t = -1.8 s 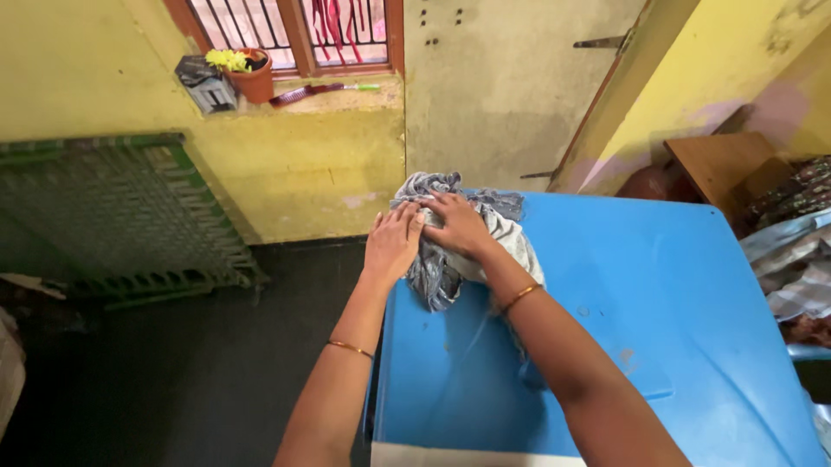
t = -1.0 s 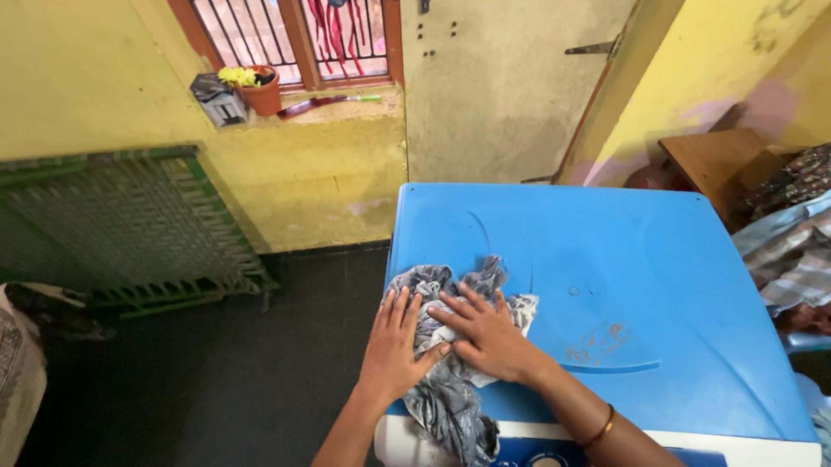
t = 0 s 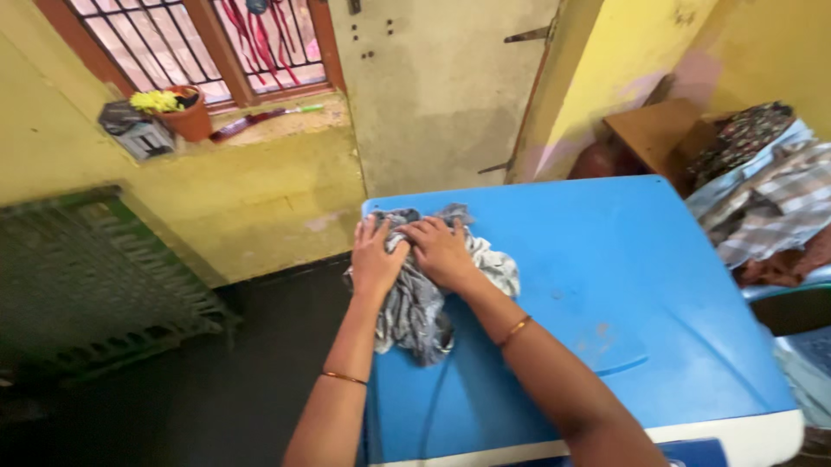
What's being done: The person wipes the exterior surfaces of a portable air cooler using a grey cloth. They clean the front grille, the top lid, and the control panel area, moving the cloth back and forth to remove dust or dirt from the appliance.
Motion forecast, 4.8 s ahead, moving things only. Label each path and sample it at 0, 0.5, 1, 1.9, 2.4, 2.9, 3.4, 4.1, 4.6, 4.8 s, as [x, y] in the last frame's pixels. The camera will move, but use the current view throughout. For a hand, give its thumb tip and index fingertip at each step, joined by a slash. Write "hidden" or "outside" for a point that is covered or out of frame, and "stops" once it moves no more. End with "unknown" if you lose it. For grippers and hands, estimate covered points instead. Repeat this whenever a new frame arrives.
grey cleaning cloth: [426, 272] [492, 240] [600, 228] [666, 334] [649, 321] [575, 320] [563, 285] [622, 342] [654, 387] [617, 378]
left hand: [405, 244]/[386, 221] [487, 212]/[462, 195] [608, 210]/[579, 179] [676, 339]/[651, 278] [603, 325]/[622, 261] [553, 291]/[527, 257] [552, 245]/[530, 219] [613, 311]/[581, 276] [636, 373]/[611, 325] [592, 358]/[563, 315]
right hand: [413, 249]/[402, 230] [497, 214]/[483, 197] [617, 202]/[605, 180] [696, 318]/[675, 283] [701, 314]/[681, 272] [560, 306]/[562, 265] [557, 257]/[564, 226] [618, 324]/[629, 280] [660, 395]/[669, 339] [614, 370]/[615, 311]

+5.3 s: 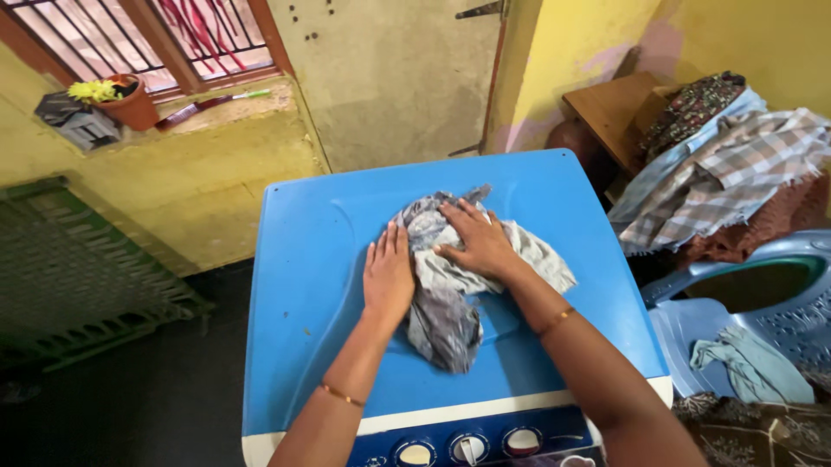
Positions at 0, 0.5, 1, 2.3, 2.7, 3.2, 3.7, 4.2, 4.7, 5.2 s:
grey cleaning cloth: [454, 270] [445, 293] [416, 370] [367, 290] [359, 369] [364, 330] [336, 263] [332, 275] [332, 329] [362, 389]
left hand: [407, 257]/[400, 227] [385, 294]/[386, 263] [365, 392]/[336, 349] [368, 331]/[338, 302] [346, 412]/[320, 376] [357, 355]/[324, 317] [328, 281]/[297, 250] [325, 305]/[299, 277] [327, 377]/[299, 346] [361, 434]/[321, 385]
right hand: [436, 254]/[443, 208] [425, 289]/[429, 247] [410, 372]/[411, 310] [333, 270]/[351, 234] [333, 347]/[351, 305] [351, 283]/[356, 253] [315, 223]/[318, 204] [300, 253]/[311, 221] [302, 313]/[303, 278] [361, 358]/[367, 323]

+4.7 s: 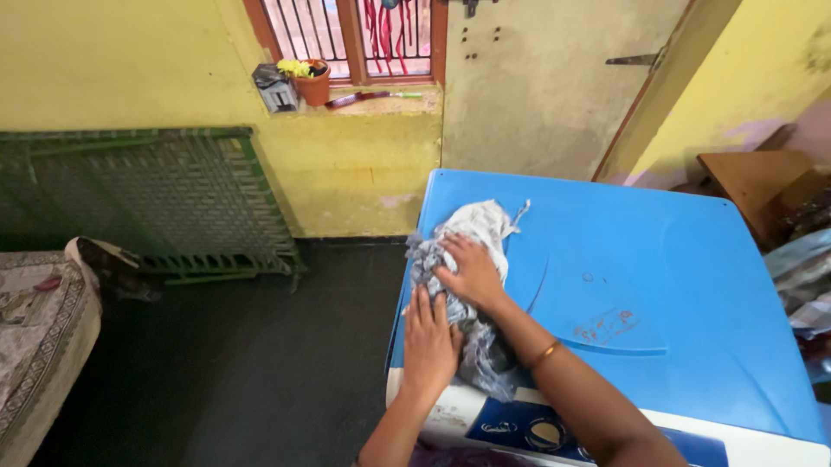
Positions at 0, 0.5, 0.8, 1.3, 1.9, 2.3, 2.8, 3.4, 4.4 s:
grey cleaning cloth: [465, 288] [492, 342] [498, 317] [517, 248] [623, 225] [657, 255] [717, 354] [653, 324] [612, 307]
left hand: [456, 327]/[439, 293] [489, 379]/[464, 325] [498, 332]/[475, 282] [514, 255]/[498, 214] [629, 226]/[624, 182] [672, 270]/[665, 217] [723, 381]/[723, 318] [624, 337]/[646, 297] [609, 344]/[583, 284]
right hand: [438, 269]/[442, 241] [490, 318]/[499, 290] [497, 272]/[500, 251] [518, 211]/[519, 197] [647, 183]/[653, 173] [680, 218]/[688, 207] [748, 322]/[754, 302] [655, 285]/[657, 267] [609, 299]/[636, 278]

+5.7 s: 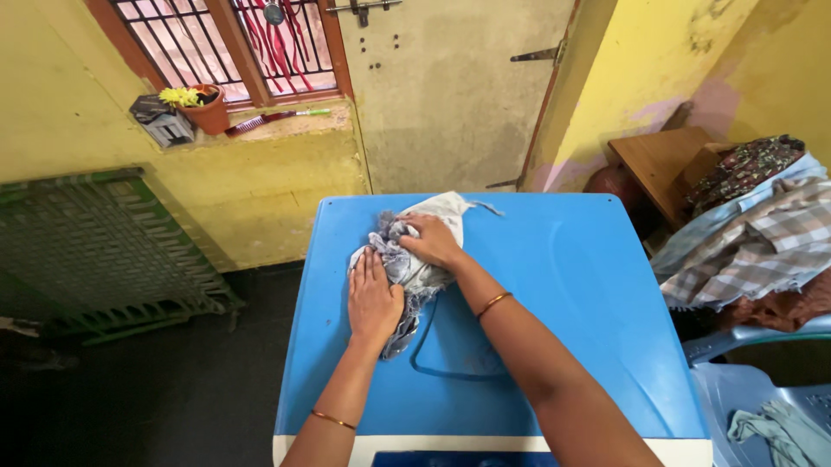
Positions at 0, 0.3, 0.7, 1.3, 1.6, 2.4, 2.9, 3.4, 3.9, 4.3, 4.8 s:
grey cleaning cloth: [406, 259] [451, 263] [513, 257] [522, 349] [496, 373] [397, 405] [483, 419] [467, 380] [466, 350] [455, 366] [412, 341]
left hand: [394, 285]/[374, 254] [443, 281]/[428, 247] [502, 278]/[491, 237] [490, 377]/[496, 325] [455, 397]/[460, 343] [369, 417]/[373, 368] [466, 422]/[447, 382] [411, 308]/[393, 301] [404, 303]/[371, 271] [415, 366]/[395, 334] [373, 347]/[360, 319]
right hand: [401, 243]/[400, 224] [457, 245]/[449, 224] [524, 239]/[532, 212] [550, 346]/[566, 315] [515, 374]/[558, 351] [401, 417]/[426, 377] [516, 401]/[519, 387] [570, 326]/[580, 334] [509, 273]/[527, 265] [450, 355]/[476, 314] [403, 304]/[435, 267]

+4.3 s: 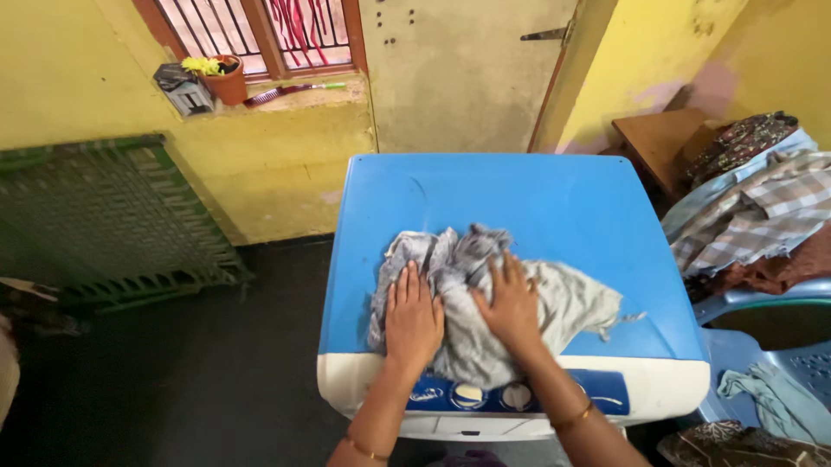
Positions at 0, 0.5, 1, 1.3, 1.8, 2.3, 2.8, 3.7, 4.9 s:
grey cleaning cloth: [474, 301] [433, 282] [434, 263] [420, 296] [437, 336] [540, 334] [517, 345] [594, 351] [559, 224]
left hand: [438, 299]/[419, 272] [398, 284]/[386, 260] [401, 264]/[390, 241] [385, 302]/[378, 274] [416, 343]/[418, 314] [522, 338]/[523, 318] [493, 355]/[499, 314] [582, 347]/[592, 311] [538, 201]/[531, 179]
right hand: [469, 292]/[493, 256] [423, 251]/[452, 218] [435, 241]/[437, 209] [414, 282]/[417, 251] [451, 330]/[466, 295] [567, 305]/[593, 296] [522, 313]/[544, 328] [619, 320]/[638, 309] [567, 198]/[569, 178]

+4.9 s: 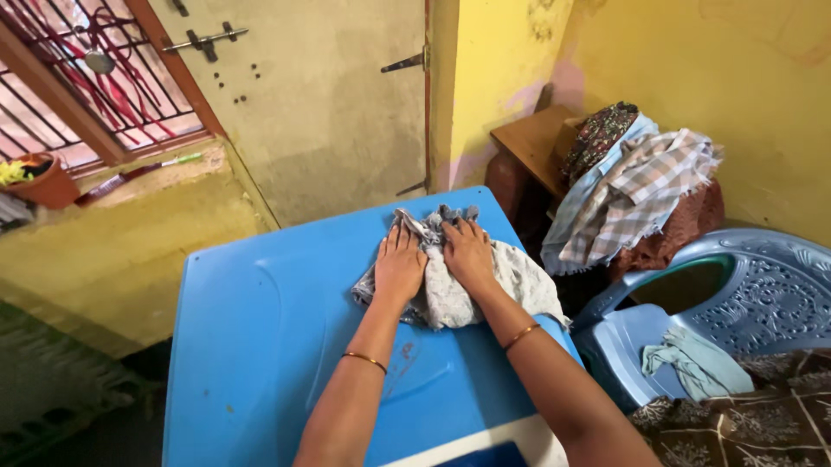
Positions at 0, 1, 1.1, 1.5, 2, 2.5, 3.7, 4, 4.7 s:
grey cleaning cloth: [448, 270] [487, 292] [497, 310] [531, 409] [490, 443] [488, 354] [382, 262] [377, 286] [401, 381]
left hand: [421, 251]/[411, 228] [473, 287]/[470, 256] [483, 303]/[481, 269] [519, 407]/[508, 360] [463, 455]/[454, 402] [464, 338]/[456, 308] [339, 255]/[329, 233] [339, 291]/[328, 265] [370, 400]/[351, 364]
right hand: [448, 241]/[446, 221] [501, 256]/[505, 233] [515, 277]/[515, 248] [555, 367]/[554, 345] [497, 424]/[491, 391] [489, 309]/[487, 292] [367, 236]/[363, 217] [366, 262]/[358, 241] [396, 359]/[387, 336]

